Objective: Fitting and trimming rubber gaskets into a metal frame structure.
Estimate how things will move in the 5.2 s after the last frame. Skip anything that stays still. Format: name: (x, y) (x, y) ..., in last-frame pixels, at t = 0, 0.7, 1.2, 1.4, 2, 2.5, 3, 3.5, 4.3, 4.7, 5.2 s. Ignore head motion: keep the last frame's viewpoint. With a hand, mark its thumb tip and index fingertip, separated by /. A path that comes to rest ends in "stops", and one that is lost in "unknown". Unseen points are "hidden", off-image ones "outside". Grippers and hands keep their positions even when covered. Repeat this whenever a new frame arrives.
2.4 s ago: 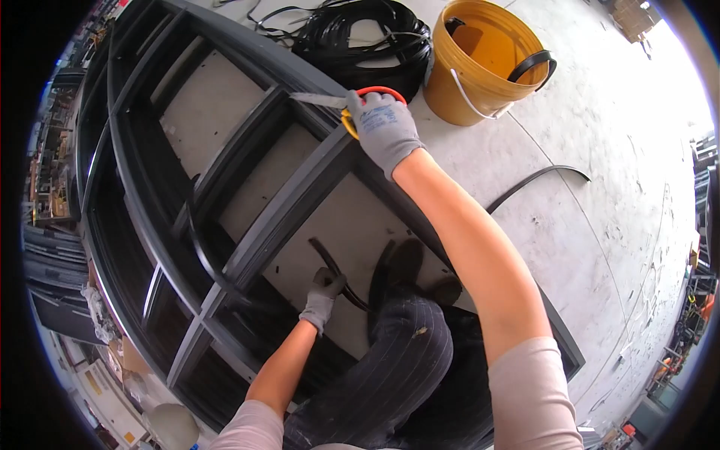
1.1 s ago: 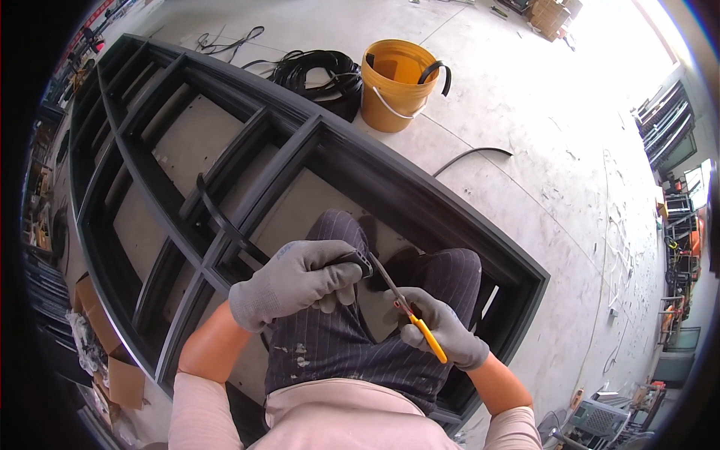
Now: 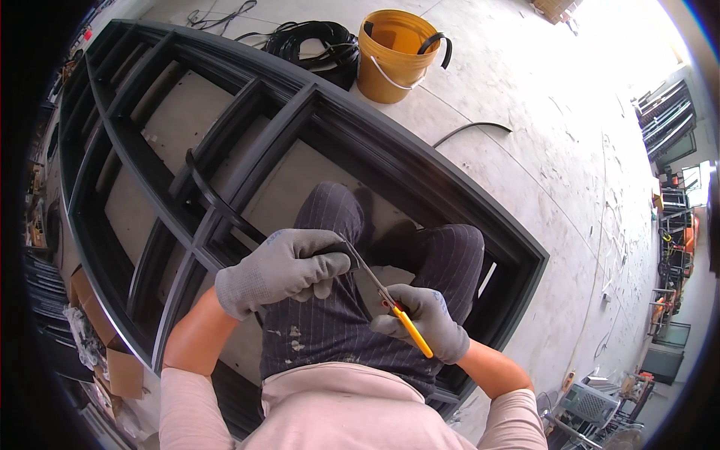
scissors with yellow and red handles: (391, 304) (441, 302) (445, 300) (445, 298) (441, 305) (416, 289) (404, 286) (404, 288) (442, 252) (425, 300) (403, 289)
short black rubber gasket strip: (335, 253) (341, 273) (348, 273) (348, 274) (350, 276) (339, 229) (335, 225) (350, 258) (355, 251) (358, 254) (350, 253)
left hand: (344, 261)/(347, 267) (342, 283)/(345, 284) (349, 281)/(349, 282) (350, 284)/(352, 282) (348, 293)/(349, 291) (349, 235)/(353, 234) (343, 234)/(348, 226) (358, 265)/(360, 272) (369, 258)/(369, 269) (365, 265)/(371, 269) (368, 264)/(371, 262)
right hand: (372, 329)/(381, 309) (440, 324)/(433, 299) (444, 325)/(436, 298) (444, 325)/(437, 300) (437, 323)/(436, 306) (410, 309)/(406, 278) (398, 301)/(396, 272) (392, 301)/(392, 286) (421, 269)/(427, 239) (411, 323)/(415, 295) (380, 316)/(399, 274)

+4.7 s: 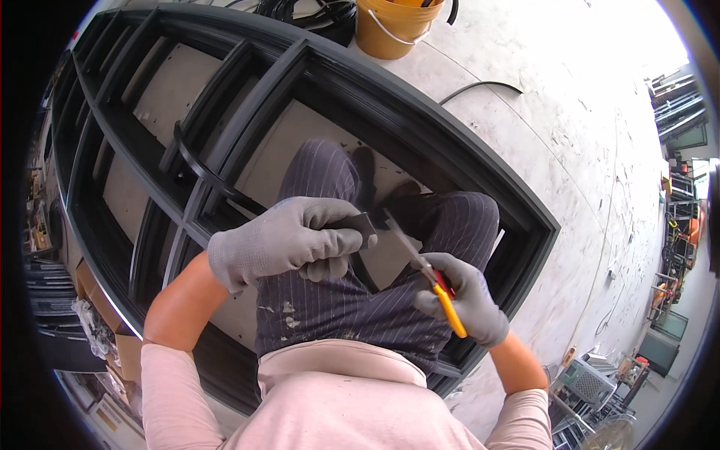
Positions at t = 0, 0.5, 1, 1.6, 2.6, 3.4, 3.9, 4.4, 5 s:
scissors with yellow and red handles: (430, 276) (404, 265) (442, 248) (435, 282) (408, 278) (399, 281) (436, 267) (424, 234) (462, 244)
short black rubber gasket strip: (351, 226) (340, 225) (351, 234) (353, 201) (331, 199) (332, 201) (336, 207) (363, 256) (366, 247)
left hand: (359, 240)/(367, 243) (362, 240)/(366, 235) (360, 242)/(364, 245) (360, 213)/(365, 216) (343, 212)/(350, 204) (341, 210)/(345, 217) (345, 219)/(349, 222) (368, 271)/(368, 268) (373, 260)/(371, 264)
right hand: (413, 302)/(418, 269) (378, 296)/(401, 247) (426, 269)/(422, 248) (416, 313)/(422, 290) (383, 302)/(394, 277) (374, 307)/(387, 287) (416, 294)/(413, 284) (386, 274)/(383, 239) (435, 260)/(445, 233)

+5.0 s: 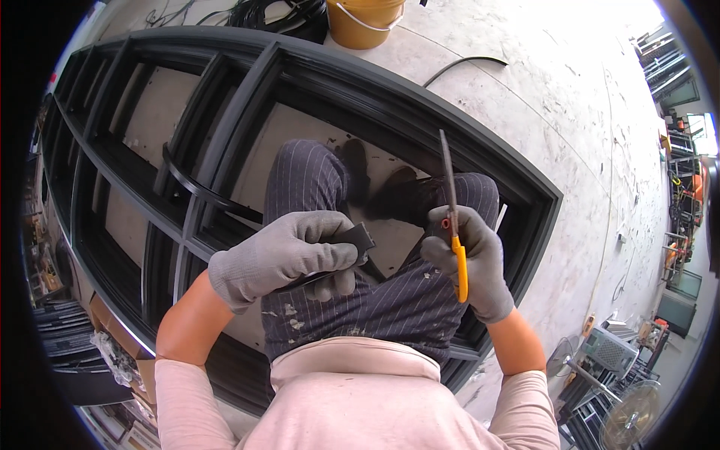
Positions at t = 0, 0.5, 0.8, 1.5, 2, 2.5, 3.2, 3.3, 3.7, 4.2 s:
scissors with yellow and red handles: (453, 225) (453, 287) (453, 279) (456, 276) (439, 219) (422, 248) (467, 200) (472, 200) (517, 188) (500, 225)
short black rubber gasket strip: (350, 241) (337, 255) (338, 263) (343, 271) (349, 247) (362, 216) (374, 215) (378, 216) (382, 210) (357, 196)
left hand: (358, 253)/(358, 257) (340, 271)/(337, 273) (342, 275)/(341, 271) (342, 284)/(346, 284) (357, 259)/(356, 266) (360, 215)/(370, 222) (395, 208)/(399, 216) (398, 204)/(402, 212) (421, 170)/(421, 179) (404, 125)/(415, 141)
right hand: (427, 245)/(435, 216) (449, 325)/(440, 284) (454, 312)/(447, 275) (457, 311)/(455, 272) (410, 266)/(405, 213) (402, 259)/(400, 223) (415, 219)/(429, 168) (420, 223)/(435, 174) (466, 200)/(477, 155) (447, 235)/(467, 200)

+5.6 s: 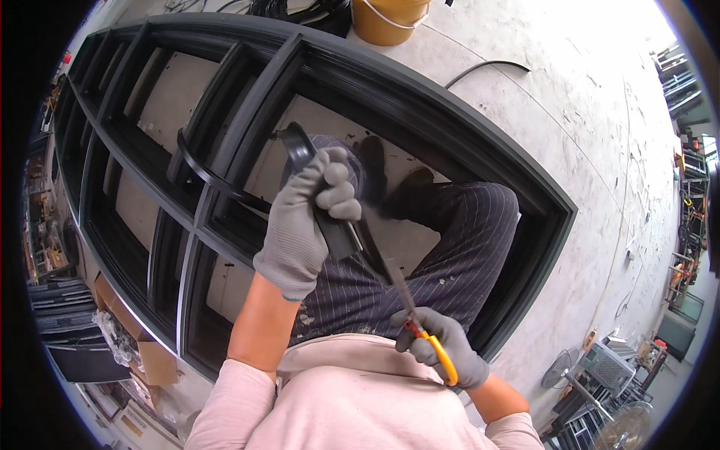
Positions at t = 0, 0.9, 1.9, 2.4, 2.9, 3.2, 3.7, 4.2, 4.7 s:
scissors with yellow and red handles: (414, 322) (388, 322) (415, 299) (422, 303) (422, 304) (422, 310) (442, 302) (530, 277) (545, 225)
short black rubber gasket strip: (321, 202) (299, 202) (314, 200) (323, 201) (324, 200) (332, 205) (325, 210) (297, 184) (358, 185)
left hand: (315, 156)/(336, 156) (291, 165)/(314, 159) (328, 198)/(344, 209) (343, 204)/(361, 218) (341, 203)/(359, 214) (344, 205)/(366, 221) (337, 206)/(368, 220) (311, 232)/(317, 241) (325, 255)/(320, 259)
right hand: (402, 342)/(397, 323) (372, 339)/(364, 324) (401, 334)/(401, 299) (410, 338)/(403, 302) (411, 340)/(406, 304) (413, 348)/(406, 310) (427, 333)/(426, 308) (528, 257)/(525, 252) (540, 219)/(547, 212)

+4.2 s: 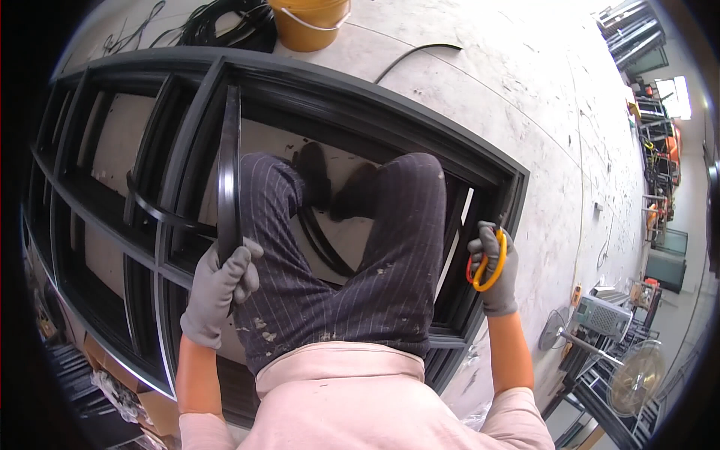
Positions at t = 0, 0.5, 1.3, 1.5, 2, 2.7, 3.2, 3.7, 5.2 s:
scissors with yellow and red handles: (491, 252) (499, 198) (527, 206) (524, 201) stops
short black rubber gasket strip: (229, 202) (289, 192) (242, 180) (247, 181) (230, 143) (227, 169) (213, 185) (216, 180) (219, 170)
long black rubber gasket strip: (164, 216) (164, 216) (164, 216) (164, 216) (167, 215) (111, 300) (146, 272) (130, 244) (130, 244)
left hand: (249, 247)/(259, 255) (268, 267)/(268, 272) (234, 243)/(236, 247) (250, 244)/(245, 241) (190, 225)/(202, 232) (125, 308)/(129, 316) (160, 293)/(154, 301) (213, 99)/(195, 91) (226, 86)/(209, 85)
right hand: (482, 232)/(479, 228) (493, 192)/(499, 184) (525, 182)/(530, 168) (405, 119)/(403, 107) (209, 90)/(211, 100) (228, 119)/(217, 137) (222, 135)/(209, 150) (215, 142)/(207, 157) (215, 141)/(210, 159)

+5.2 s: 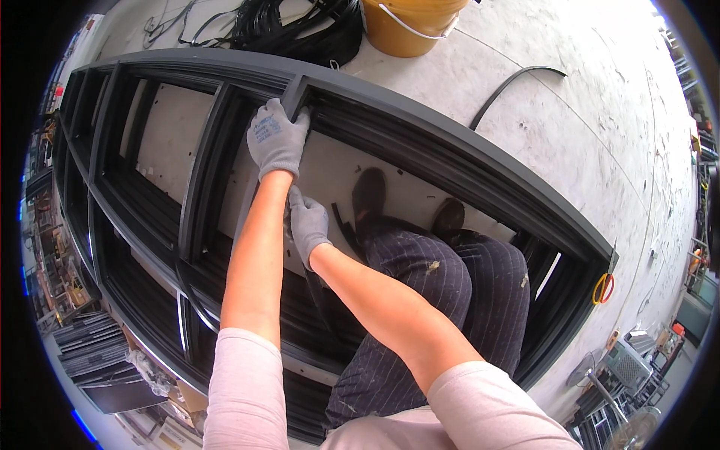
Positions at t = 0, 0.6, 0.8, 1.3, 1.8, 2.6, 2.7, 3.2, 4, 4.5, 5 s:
scissors with yellow and red handles: (606, 281) (606, 281) (606, 281) (606, 281) (606, 281) (606, 281) (606, 281) (606, 281) (606, 281) (601, 263) (573, 304)
short black rubber gasket strip: (302, 225) (304, 239) (301, 244) (294, 191) (265, 254) (262, 254) (268, 247) (271, 221) (258, 213) (261, 222) (265, 249)
left hand: (305, 112)/(279, 107) (315, 100)/(290, 97) (312, 100)/(288, 98) (317, 97)/(292, 89) (211, 321)/(209, 312) (251, 312)/(240, 306) (249, 306)/(241, 300) (243, 306)/(233, 303) (231, 304)/(220, 294) (243, 304)/(233, 299) (285, 326)/(291, 320)
right hand: (294, 186)/(289, 209) (296, 182)/(290, 189) (293, 182)/(288, 185) (271, 202)/(272, 214) (246, 277)/(253, 275) (244, 288)/(253, 284) (248, 291)/(258, 289) (572, 271)/(566, 249) (592, 296)/(596, 289) (600, 263)/(606, 251) (572, 279)/(565, 250)

